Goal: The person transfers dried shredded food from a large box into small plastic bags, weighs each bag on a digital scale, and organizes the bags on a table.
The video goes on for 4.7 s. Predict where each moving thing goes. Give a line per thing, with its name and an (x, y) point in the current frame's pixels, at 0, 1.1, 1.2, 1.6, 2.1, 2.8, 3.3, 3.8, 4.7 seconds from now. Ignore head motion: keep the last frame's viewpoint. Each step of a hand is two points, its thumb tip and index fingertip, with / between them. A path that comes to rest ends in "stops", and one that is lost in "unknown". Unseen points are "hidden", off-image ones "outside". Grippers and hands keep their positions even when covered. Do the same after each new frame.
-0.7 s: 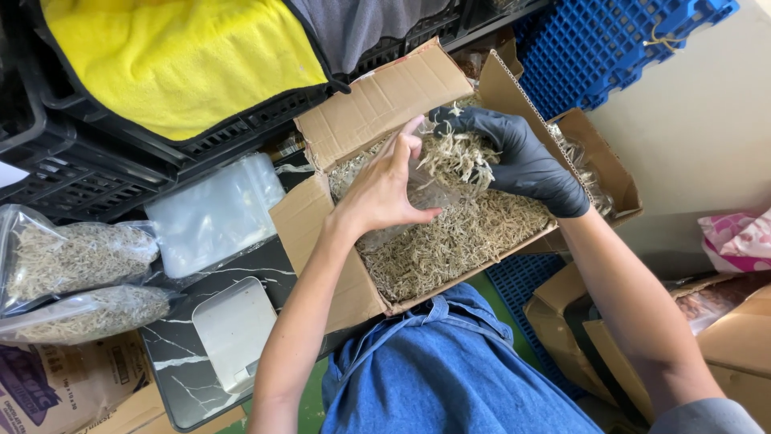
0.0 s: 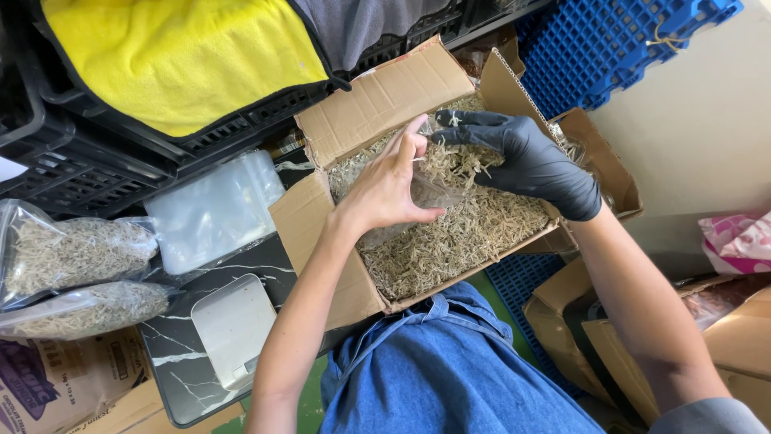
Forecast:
clear zip bag of shredded food: (434, 186) (431, 180) (429, 181) (423, 179) (409, 177) (385, 183) (400, 145) (437, 180) (414, 194)
left hand: (445, 215)/(422, 160) (436, 218)/(412, 161) (437, 218)/(412, 161) (433, 222)/(403, 163) (425, 225)/(388, 169) (410, 224)/(370, 158) (320, 208)/(335, 184) (340, 199)/(347, 170) (422, 208)/(405, 178)
right hand: (459, 176)/(438, 129) (439, 166)/(443, 169) (432, 173)/(436, 171) (422, 163)/(418, 154) (446, 162)/(443, 121) (402, 222)/(380, 181) (428, 124)/(446, 119) (514, 183)/(458, 166) (444, 113)/(425, 128)

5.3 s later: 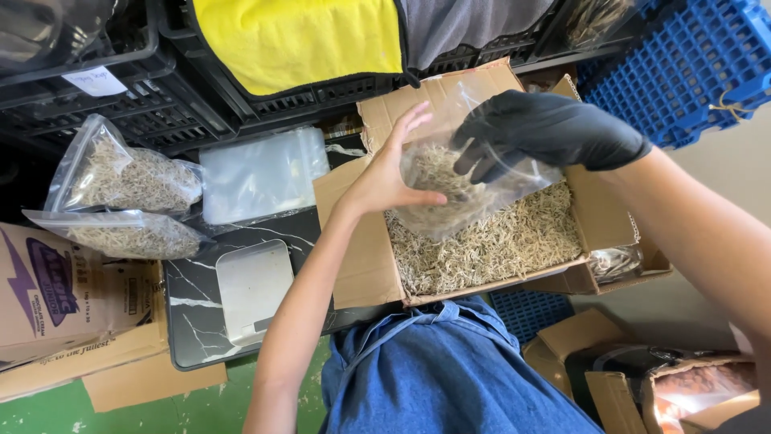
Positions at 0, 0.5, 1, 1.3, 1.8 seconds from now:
clear zip bag of shredded food: (464, 181) (453, 194) (428, 175) stops
left hand: (449, 210)/(429, 107) (478, 231)/(463, 142) (436, 215)/(416, 163) (434, 216)/(412, 163) (433, 216)/(405, 157)
right hand: (463, 133)/(458, 148) (432, 160)/(431, 162) (469, 242)/(453, 187) (472, 284)/(434, 244) (464, 264)/(450, 243)

